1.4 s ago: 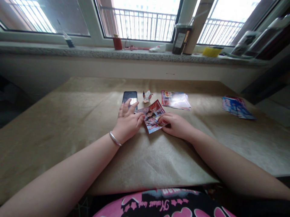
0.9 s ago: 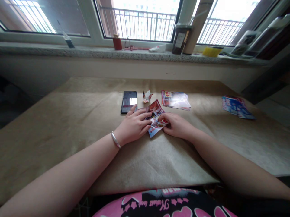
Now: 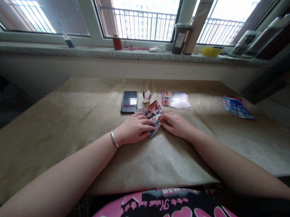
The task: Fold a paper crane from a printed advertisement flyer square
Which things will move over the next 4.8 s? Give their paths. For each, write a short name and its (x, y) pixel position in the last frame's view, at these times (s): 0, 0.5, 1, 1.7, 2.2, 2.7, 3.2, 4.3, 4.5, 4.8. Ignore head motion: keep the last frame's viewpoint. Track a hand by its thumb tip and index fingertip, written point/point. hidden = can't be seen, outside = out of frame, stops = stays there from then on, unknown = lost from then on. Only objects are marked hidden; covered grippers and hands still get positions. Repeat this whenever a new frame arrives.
printed flyer square: (154, 117) (153, 117) (153, 117) (153, 117) (152, 115) (152, 114) (152, 114) (153, 122) stops
left hand: (151, 133)/(158, 130) (151, 135)/(159, 131) (151, 137)/(160, 132) (151, 139)/(161, 135) (151, 139)/(160, 131) (151, 139)/(160, 131) (151, 139)/(159, 128) (149, 127)/(152, 115) (148, 126)/(155, 112) (149, 124)/(157, 112)
right hand: (163, 124)/(160, 124) (164, 120)/(162, 121) (163, 118)/(162, 120) (165, 115)/(164, 115) (166, 113)/(163, 113) (165, 113)/(163, 113) (165, 115)/(164, 116) (162, 124)/(160, 119) (163, 124)/(160, 120) (160, 124)/(159, 121)

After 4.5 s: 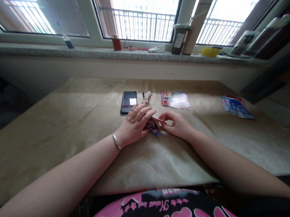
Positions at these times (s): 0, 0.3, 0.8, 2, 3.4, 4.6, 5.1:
printed flyer square: (153, 124) (154, 123) (154, 121) (151, 112) (151, 112) (153, 107) (152, 110)
left hand: (148, 127)/(155, 113) (149, 125)/(157, 112) (146, 124)/(156, 112) (149, 112)/(150, 111) (149, 113)/(149, 113) (150, 114)/(151, 114) (150, 115)/(150, 116)
right hand: (163, 125)/(160, 121) (160, 124)/(159, 121) (161, 124)/(160, 123) (154, 114)/(153, 113) (159, 111)/(156, 112) (157, 114)/(154, 115) (156, 114)/(154, 115)

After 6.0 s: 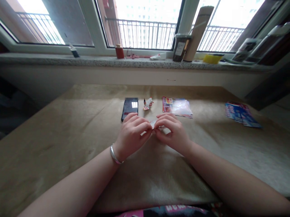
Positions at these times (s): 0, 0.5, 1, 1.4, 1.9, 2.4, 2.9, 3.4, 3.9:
left hand: (152, 129)/(150, 132) (152, 129)/(151, 133) (151, 129)/(149, 132) (150, 128)/(148, 131) (146, 123)/(146, 124) (145, 122)/(146, 122) (145, 124)/(147, 125) (143, 126)/(148, 127) (149, 128)/(148, 114)
right hand: (157, 129)/(156, 130) (159, 129)/(158, 130) (160, 128)/(159, 129) (160, 128)/(159, 128) (162, 124)/(159, 124) (160, 124)/(158, 121) (162, 125)/(159, 124) (162, 130)/(163, 127) (163, 131)/(161, 116)

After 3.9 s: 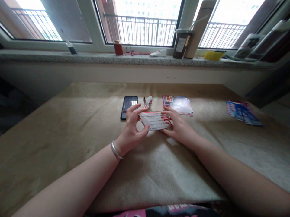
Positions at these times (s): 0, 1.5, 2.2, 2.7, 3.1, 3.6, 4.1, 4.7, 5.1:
printed flyer square: (154, 121) (156, 124) stops
left hand: (149, 126)/(148, 111) (153, 132)/(155, 127) (154, 133)/(155, 130) (153, 132)/(155, 129) (153, 130)/(155, 128) (152, 130)/(156, 129) (150, 129)/(156, 125) (146, 128)/(150, 117) (149, 130)/(151, 121)
right hand: (163, 130)/(161, 114) (165, 132)/(163, 131) (164, 126)/(159, 117) (172, 129)/(162, 119) (171, 132)/(161, 121) (168, 126)/(168, 129) (167, 126)/(165, 114) (166, 128)/(162, 120) (166, 127)/(163, 119)

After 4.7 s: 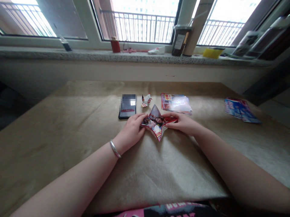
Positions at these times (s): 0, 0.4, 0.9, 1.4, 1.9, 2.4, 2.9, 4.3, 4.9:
printed flyer square: (157, 122) (156, 123) (156, 123) (156, 123) (155, 122) (155, 119) (155, 119) (156, 117) (153, 117)
left hand: (144, 127)/(148, 115) (148, 128)/(149, 119) (148, 129)/(149, 122) (148, 131)/(150, 122) (147, 126)/(144, 115) (150, 122)/(147, 115) (150, 123)/(146, 112) (151, 121)/(148, 115) (151, 119)/(147, 114)
right hand: (165, 126)/(161, 118) (165, 125)/(162, 117) (164, 126)/(162, 121) (165, 130)/(161, 121) (164, 127)/(161, 120) (162, 124)/(160, 118) (162, 123)/(160, 114) (169, 113)/(167, 114) (164, 118)/(161, 115)

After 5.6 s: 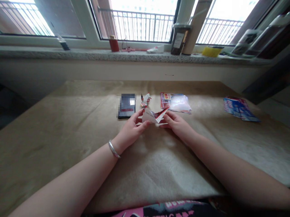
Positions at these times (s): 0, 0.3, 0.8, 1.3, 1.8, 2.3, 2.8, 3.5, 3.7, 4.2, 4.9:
printed flyer square: (152, 116) (153, 117) (152, 116) (152, 115) (152, 114) (152, 110) (153, 112) (153, 114) (154, 113) (154, 112) (152, 112)
left hand: (151, 122)/(147, 111) (150, 119)/(149, 110) (149, 119)/(150, 111) (148, 117)/(148, 110) (146, 114)/(145, 110) (147, 117)/(138, 105) (146, 117)/(143, 117) (144, 117)/(141, 118) (144, 116)/(141, 118) (143, 115)/(142, 116) (145, 116)/(145, 115)
right hand: (162, 116)/(158, 115) (159, 120)/(157, 118) (160, 117)/(158, 116) (160, 116)/(158, 117) (158, 118)/(158, 117) (161, 115)/(162, 117) (161, 117)/(162, 116) (164, 116)/(165, 119) (164, 116)/(167, 119) (164, 116)/(164, 115) (162, 115)/(161, 117)

